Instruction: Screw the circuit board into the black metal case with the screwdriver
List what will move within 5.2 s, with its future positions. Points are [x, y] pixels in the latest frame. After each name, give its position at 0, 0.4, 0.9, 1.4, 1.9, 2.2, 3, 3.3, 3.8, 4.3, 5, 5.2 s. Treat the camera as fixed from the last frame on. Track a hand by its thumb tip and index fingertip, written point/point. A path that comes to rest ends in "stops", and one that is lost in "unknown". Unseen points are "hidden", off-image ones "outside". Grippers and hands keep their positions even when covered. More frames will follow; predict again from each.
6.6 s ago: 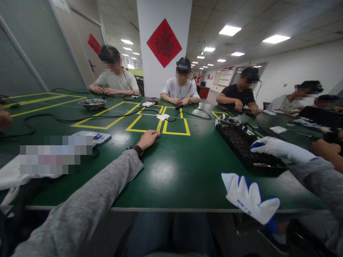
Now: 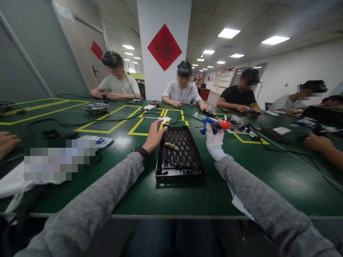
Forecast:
small narrow circuit board: [172, 146] [172, 146] [172, 146] [172, 146] [174, 142] [173, 162] [174, 166] stops
red and black screwdriver: [215, 124] [200, 144] [200, 146] stops
left hand: [166, 128]/[164, 120] [164, 139]/[167, 131] [164, 138]/[167, 133] [165, 139]/[170, 134] [165, 136]/[169, 134] [167, 135]/[169, 136] stops
right hand: [208, 123]/[207, 118] [200, 141]/[197, 139] [202, 139]/[199, 137] [181, 141]/[180, 138] [176, 141]/[177, 141] [177, 161]/[175, 159] [178, 167]/[177, 164] stops

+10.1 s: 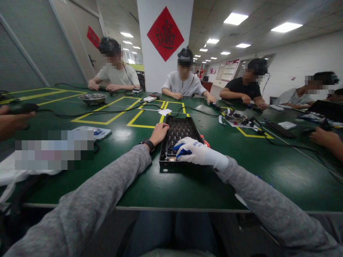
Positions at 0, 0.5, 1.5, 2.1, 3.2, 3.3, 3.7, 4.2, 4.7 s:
right hand: [179, 161]/[177, 158] [178, 160]/[177, 156] [179, 161]/[177, 158] [179, 160]/[177, 156] [179, 160]/[177, 157] [178, 160]/[177, 157] [178, 160]/[177, 158] [183, 151]/[177, 151] [185, 134]/[183, 124]

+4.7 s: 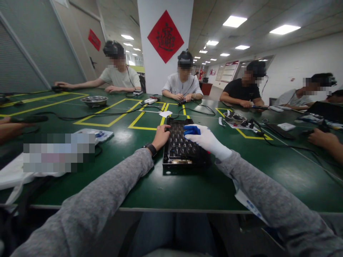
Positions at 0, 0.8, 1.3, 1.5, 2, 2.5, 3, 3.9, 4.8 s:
left hand: [167, 133]/[170, 127] [170, 129]/[173, 127] [180, 132]/[177, 133] [182, 135]/[176, 139] [182, 137]/[179, 141] [180, 133]/[177, 137] [179, 130]/[176, 136] [172, 132]/[170, 127] [174, 134]/[173, 128]
right hand: [186, 136]/[184, 127] [179, 137]/[178, 137] [181, 139]/[180, 126] [183, 137]/[181, 121] [182, 139]/[180, 122] [181, 136]/[181, 120] [186, 127]/[185, 131] [175, 148]/[174, 147] [174, 155]/[174, 158]

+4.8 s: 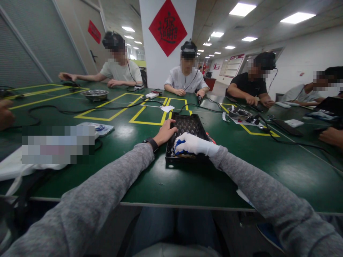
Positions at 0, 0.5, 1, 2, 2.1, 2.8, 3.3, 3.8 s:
red and black screwdriver: [209, 137] [209, 137] [209, 137] [225, 119] [232, 95] [195, 110] [189, 112] [192, 113]
left hand: [176, 129]/[176, 122] [177, 129]/[176, 123] [176, 129]/[176, 123] [176, 128]/[176, 123] [176, 127]/[176, 122] [185, 137]/[183, 144] stops
right hand: [176, 150]/[176, 153] [177, 149]/[179, 151] [193, 112]/[193, 123] [216, 110]/[212, 106] [215, 101]/[211, 99] [192, 114]/[184, 117] [190, 115]/[184, 120] [190, 114]/[184, 119]

